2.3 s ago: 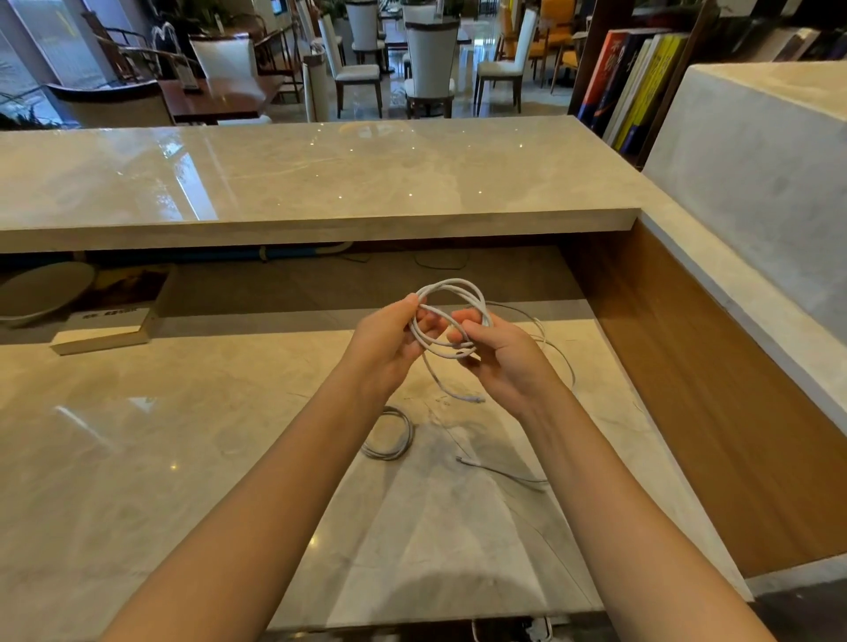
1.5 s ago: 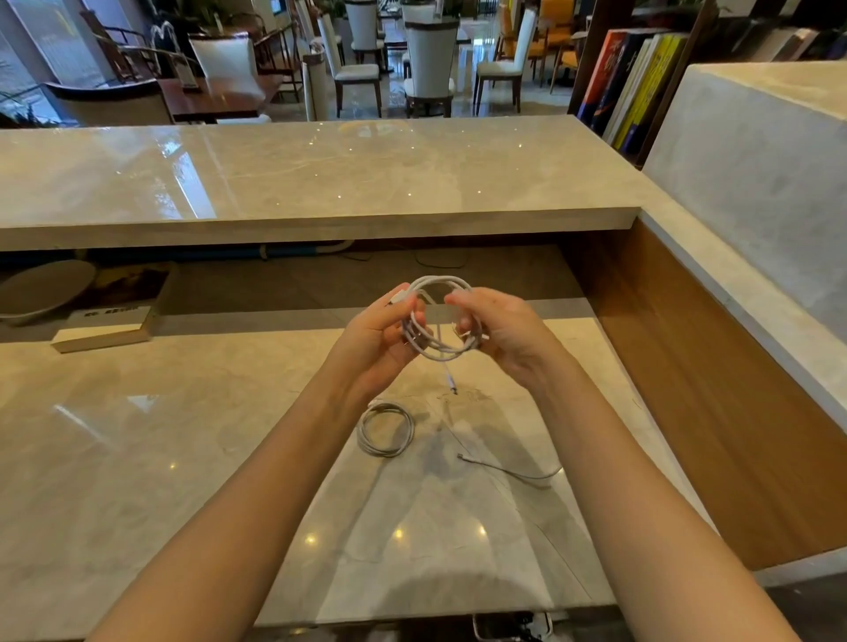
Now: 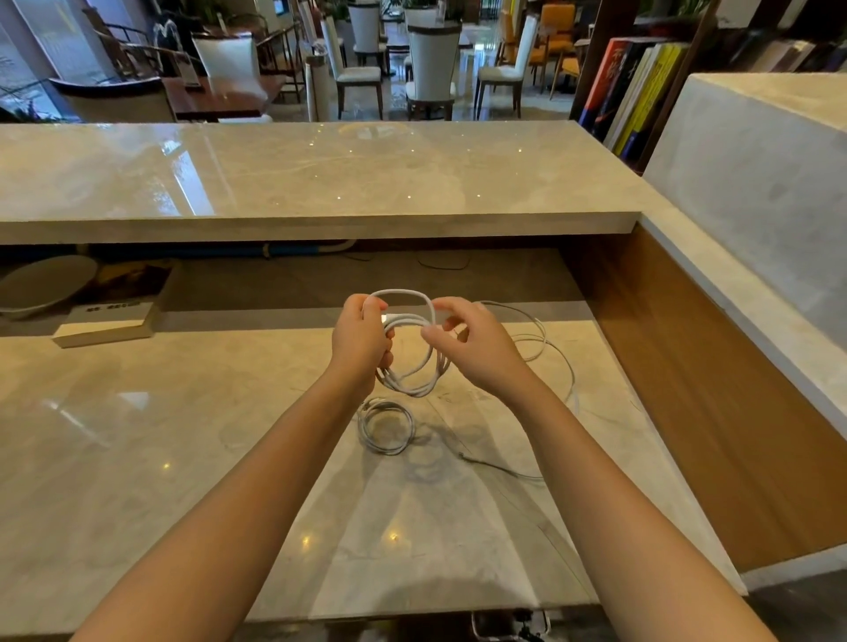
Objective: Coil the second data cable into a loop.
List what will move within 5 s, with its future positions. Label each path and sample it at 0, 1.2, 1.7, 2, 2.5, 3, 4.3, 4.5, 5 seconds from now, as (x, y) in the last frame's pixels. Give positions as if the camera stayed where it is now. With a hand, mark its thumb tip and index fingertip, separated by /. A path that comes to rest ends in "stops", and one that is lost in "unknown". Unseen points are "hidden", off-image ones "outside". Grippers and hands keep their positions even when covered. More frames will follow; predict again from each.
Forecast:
white data cable: (410, 344) (431, 331) (431, 327) (421, 323) (404, 306) (418, 312) (434, 314) stops
left hand: (371, 301)/(388, 305) (427, 316)/(421, 277) (421, 307)/(418, 270) (405, 297)/(402, 259) (391, 275)/(399, 263) (391, 295)/(408, 290) (409, 308)/(425, 314) (401, 302)/(415, 302) (403, 296)/(425, 300)
right hand: (424, 323)/(426, 307) (451, 333)/(436, 329) (451, 347)/(454, 340) (460, 353)/(453, 349) (476, 334)/(467, 344) (434, 342)/(427, 336) (455, 321)/(445, 332) (445, 318)/(441, 338) (445, 326)/(433, 339)

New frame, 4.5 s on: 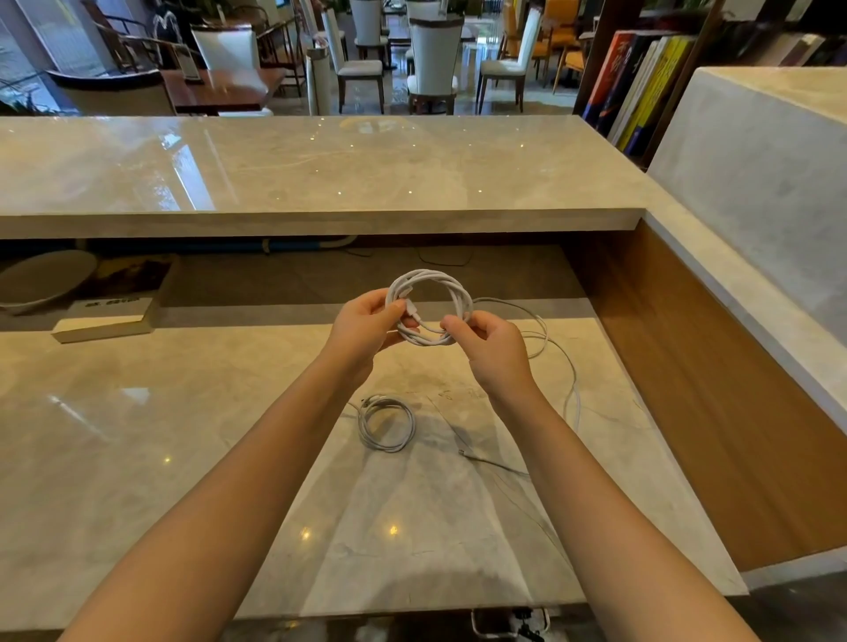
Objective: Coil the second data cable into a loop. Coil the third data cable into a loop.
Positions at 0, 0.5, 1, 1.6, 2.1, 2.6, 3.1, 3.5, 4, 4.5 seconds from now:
white data cable: (429, 307) (431, 311) (425, 326) (391, 394) (391, 414) stops
white data cable: (572, 365) (572, 365) (572, 365) (572, 365) (572, 365) (544, 348) (555, 387) (582, 334) (541, 231) (473, 229)
left hand: (402, 299)/(416, 298) (404, 292)/(426, 297) (395, 323)/(386, 324) (354, 393)/(354, 398) (364, 404)/(355, 407) (474, 364)/(476, 345) (494, 348)/(494, 362) (451, 303)/(468, 315) (401, 116)/(412, 120) (456, 221)/(459, 244)
right hand: (446, 315)/(442, 335) (445, 323)/(434, 336) (432, 337)/(424, 347) (408, 399)/(416, 382) (403, 418)/(415, 418) (529, 373)/(521, 357) (501, 354)/(508, 357) (528, 280)/(525, 295) (532, 243)/(515, 267) (471, 227)/(477, 220)

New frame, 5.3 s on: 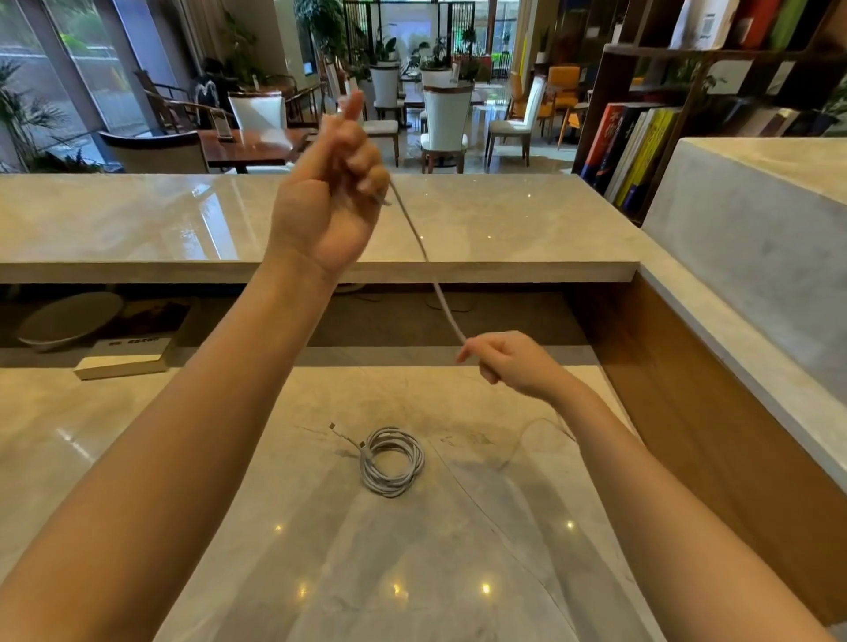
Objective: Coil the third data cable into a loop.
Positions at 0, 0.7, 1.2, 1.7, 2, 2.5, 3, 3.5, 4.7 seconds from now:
white data cable: (431, 269) (441, 295) (421, 251) (458, 296) (463, 309) (451, 336) (400, 318) (389, 303) (452, 335)
left hand: (342, 127)/(375, 112) (439, 264)/(451, 284) (382, 214)/(395, 218) (420, 273)/(425, 288) (426, 293)/(434, 311) (422, 304)/(434, 319) (363, 289)/(379, 302) (351, 272)/(371, 276) (424, 316)/(440, 321)
right hand: (466, 341)/(457, 364) (485, 242)/(474, 256) (491, 322)/(476, 336) (482, 291)/(455, 309) (466, 309)/(461, 312) (445, 338)/(448, 349) (489, 343)/(469, 364) (498, 373)/(489, 381) (472, 337)/(463, 328)

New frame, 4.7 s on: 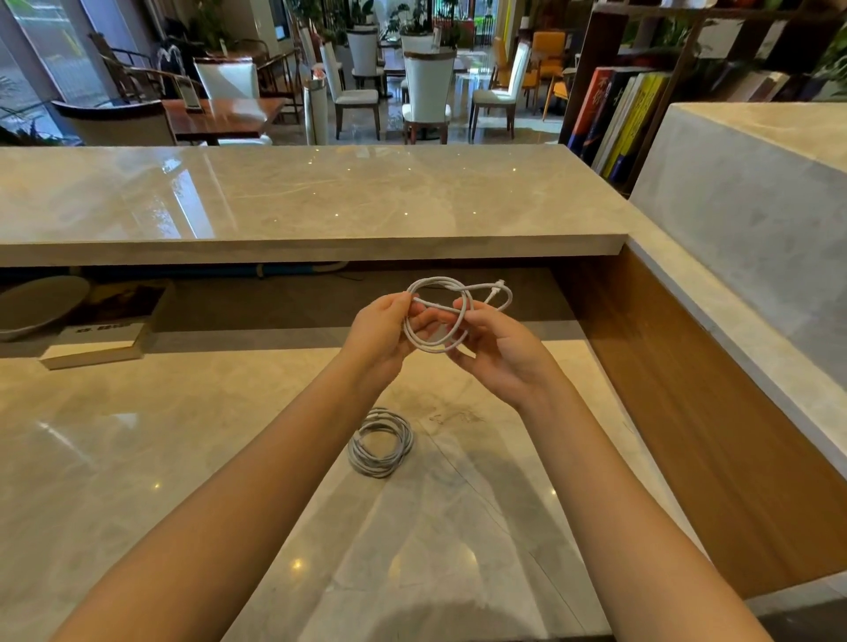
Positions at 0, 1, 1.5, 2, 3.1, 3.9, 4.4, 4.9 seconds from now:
white data cable: (439, 314) (451, 328) (441, 330) (441, 357) (456, 380) (428, 331) (416, 365) (414, 371)
left hand: (410, 294)/(427, 299) (431, 305)/(434, 289) (420, 314)/(435, 304) (421, 319)/(430, 311) (456, 351)/(464, 342) (365, 324)/(378, 311) (391, 331)/(407, 360) (395, 346)/(383, 371)
right hand: (460, 314)/(450, 305) (469, 310)/(453, 315) (454, 310)/(456, 297) (421, 325)/(421, 329) (405, 251)/(399, 244) (462, 316)/(444, 336) (441, 345)/(439, 353) (429, 346)/(427, 350)

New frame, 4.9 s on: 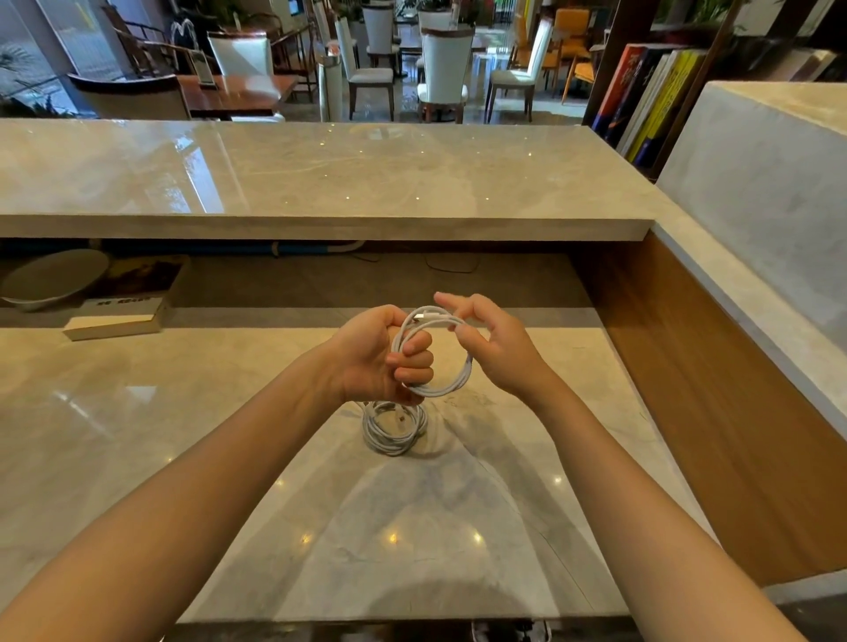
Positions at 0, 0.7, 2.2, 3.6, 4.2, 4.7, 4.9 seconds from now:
white data cable: (434, 351) (442, 319) (437, 318) (445, 322) (444, 320) (453, 312) (450, 318)
left hand: (415, 325)/(405, 349) (428, 292)/(441, 306) (420, 288)/(422, 304) (427, 301)/(440, 297) (429, 318)/(423, 320) (404, 302)/(415, 314) (393, 309)/(404, 305)
right hand: (450, 326)/(448, 330) (470, 312)/(456, 312) (511, 317)/(510, 328) (463, 330)/(460, 334) (477, 299)/(473, 308) (493, 314)/(484, 324) (483, 320)/(477, 326)

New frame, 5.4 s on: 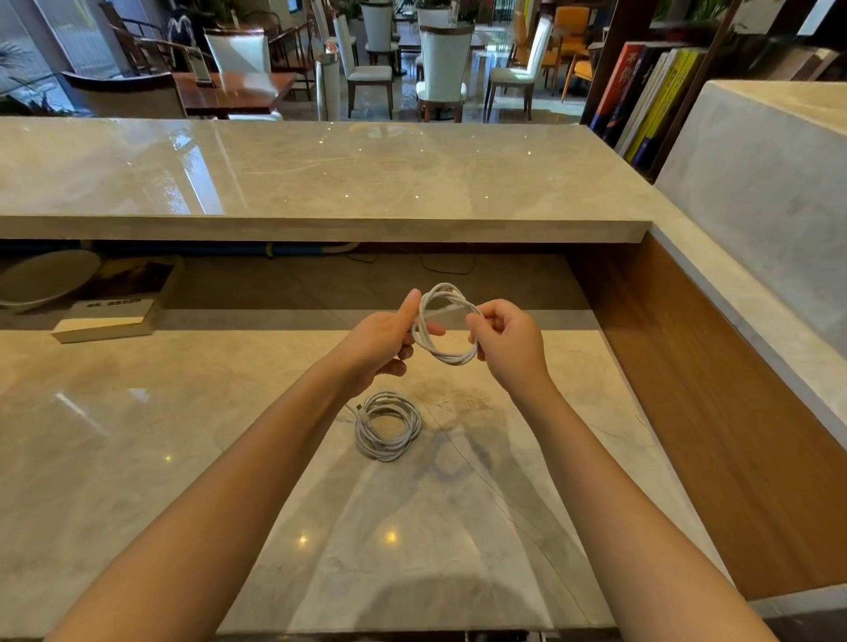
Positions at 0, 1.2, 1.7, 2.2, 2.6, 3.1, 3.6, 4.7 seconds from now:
white data cable: (446, 323) (433, 352) (410, 367) (386, 378) (385, 389) (387, 397) (388, 404) (392, 407)
left hand: (418, 287)/(448, 334) (421, 326)/(426, 308) (402, 338)/(413, 341) (373, 334)/(380, 354) (378, 343)/(386, 357) (373, 350)/(386, 367) (385, 358)/(398, 368) (392, 366)/(399, 372)
right hand: (471, 314)/(467, 323) (445, 338)/(437, 347) (434, 359)/(427, 361) (406, 353)/(398, 336) (411, 367)/(400, 362) (411, 376)/(408, 372) (411, 395)/(401, 387) (404, 382)/(408, 365)

